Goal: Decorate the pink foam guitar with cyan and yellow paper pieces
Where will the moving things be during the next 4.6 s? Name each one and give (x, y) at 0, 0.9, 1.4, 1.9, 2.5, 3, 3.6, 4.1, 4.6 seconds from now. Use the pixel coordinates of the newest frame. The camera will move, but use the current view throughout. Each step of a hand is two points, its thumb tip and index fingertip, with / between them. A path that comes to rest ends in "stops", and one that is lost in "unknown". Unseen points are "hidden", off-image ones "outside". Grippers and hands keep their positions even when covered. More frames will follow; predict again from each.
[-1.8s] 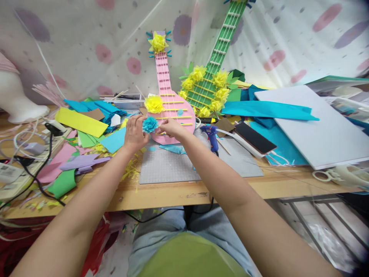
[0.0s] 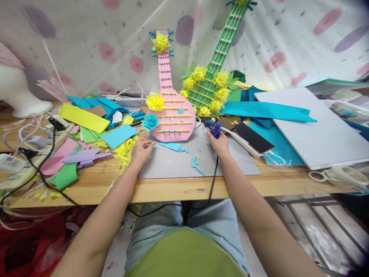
dark blue hot glue gun: (214, 129) (178, 140) (177, 140) (176, 139) (216, 118) (213, 131) stops
small cyan paper piece: (155, 145) (155, 146) (155, 143) (156, 143) (153, 140) (141, 135) (139, 138) (138, 135) (149, 129)
left hand: (154, 143)/(153, 144) (154, 141)/(155, 143) (154, 141)/(154, 143) (155, 142)/(156, 144) (151, 140)/(152, 141) (140, 137)/(139, 135) (138, 138)/(136, 137) (139, 135)/(137, 136) (149, 124)/(146, 126)
right hand: (208, 133)/(211, 134) (173, 145)/(174, 146) (172, 146)/(172, 143) (172, 145)/(171, 141) (211, 123)/(209, 128) (206, 134)/(210, 137) (207, 135)/(211, 137) (213, 148)/(219, 156) (152, 124)/(155, 125)

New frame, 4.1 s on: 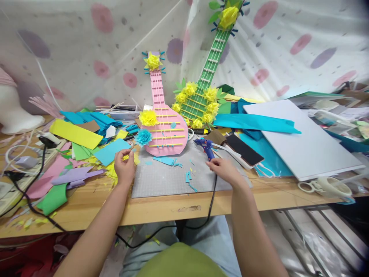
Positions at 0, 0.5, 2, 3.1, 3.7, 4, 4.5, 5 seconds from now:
small cyan paper piece: (131, 152) (143, 146) (162, 136) hidden hidden hidden hidden hidden
left hand: (132, 152)/(131, 152) (142, 141)/(140, 142) (152, 139)/(153, 134) (146, 144)/(149, 144) stops
right hand: (205, 162)/(212, 171) (144, 142)/(148, 142) (165, 136)/(165, 136) (155, 135)/(154, 134) (149, 134)/(152, 136) (150, 136)/(151, 137) (151, 133)/(153, 134) (150, 136)/(150, 136)

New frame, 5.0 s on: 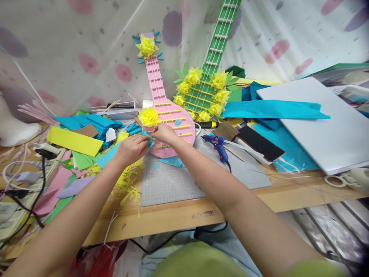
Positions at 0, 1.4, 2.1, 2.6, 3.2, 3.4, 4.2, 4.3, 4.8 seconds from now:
dark blue hot glue gun: (217, 143) (217, 143) (217, 143) (217, 142) (218, 138) (194, 146) (184, 155) stops
small cyan paper piece: hidden hidden (156, 163) (157, 163) (163, 157) stops
left hand: (149, 145)/(150, 145) (149, 144)/(152, 144) (154, 163)/(152, 162) (156, 164)/(153, 166) (164, 157)/(159, 154) (163, 156)/(159, 155) (162, 154)/(161, 158) stops
right hand: (153, 137)/(153, 136) (153, 132)/(152, 135) (188, 154)/(187, 156) (218, 151)/(222, 154) (210, 141)/(211, 143) (191, 151)/(192, 153) (178, 162)/(179, 160) stops

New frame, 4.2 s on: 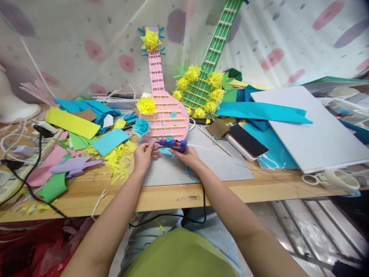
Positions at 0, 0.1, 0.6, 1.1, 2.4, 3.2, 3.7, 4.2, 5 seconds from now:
dark blue hot glue gun: (176, 145) (176, 145) (175, 145) (175, 144) (208, 135) stops
small cyan paper piece: (156, 145) (156, 145) (157, 145) (157, 145) (150, 141) (149, 141) (149, 140) (145, 139) (144, 138)
left hand: (155, 142)/(154, 146) (155, 142)/(155, 146) (156, 143)/(155, 146) (158, 143)/(156, 147) (153, 140)/(151, 144) (153, 140)/(151, 144) (151, 140)/(150, 143) (146, 138)/(147, 142) (144, 139)/(146, 138)
right hand: (170, 151)/(172, 150) (170, 151)/(171, 149) (170, 150)/(171, 148) (170, 150)/(171, 149) (203, 138)/(207, 141) (203, 140)/(206, 142) (203, 138)/(209, 140) (212, 145)/(222, 150) (143, 138)/(147, 141)

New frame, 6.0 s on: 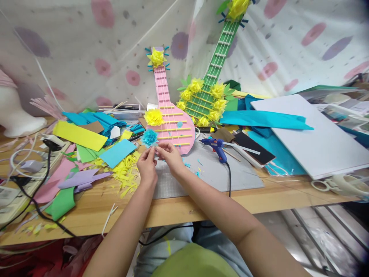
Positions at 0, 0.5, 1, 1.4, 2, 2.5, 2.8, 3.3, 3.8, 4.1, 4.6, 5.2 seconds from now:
small cyan paper piece: (156, 145) (170, 138) (167, 139) (158, 137) (155, 138) (155, 138) hidden hidden hidden hidden hidden hidden
left hand: (156, 147)/(154, 148) (159, 143)/(159, 137) (157, 138)/(159, 138) (154, 137)/(155, 139) (153, 137)/(154, 139) (153, 137)/(155, 139) (153, 137)/(154, 139) (153, 138)/(154, 139) (153, 137)/(155, 139) (153, 137)/(155, 139) (152, 143)/(155, 137) (157, 139)/(157, 131)
right hand: (155, 147)/(160, 146) (171, 139)/(175, 139) (171, 139)/(171, 138) (163, 137)/(161, 137) (159, 136)/(159, 136) (158, 136)/(158, 137) (156, 138)/(157, 136) (158, 138)/(155, 133) (158, 138)/(155, 132) (157, 139)/(155, 131) (187, 143)/(184, 138) (195, 148)/(189, 147)

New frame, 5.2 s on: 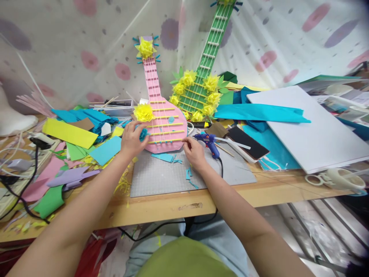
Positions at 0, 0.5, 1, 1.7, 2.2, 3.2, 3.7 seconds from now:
left hand: (147, 135)/(148, 128) (148, 131)/(148, 119) (150, 135)/(149, 122) (147, 136)/(149, 135) (149, 138)/(150, 135) (150, 135)/(155, 133) (149, 135)/(150, 136)

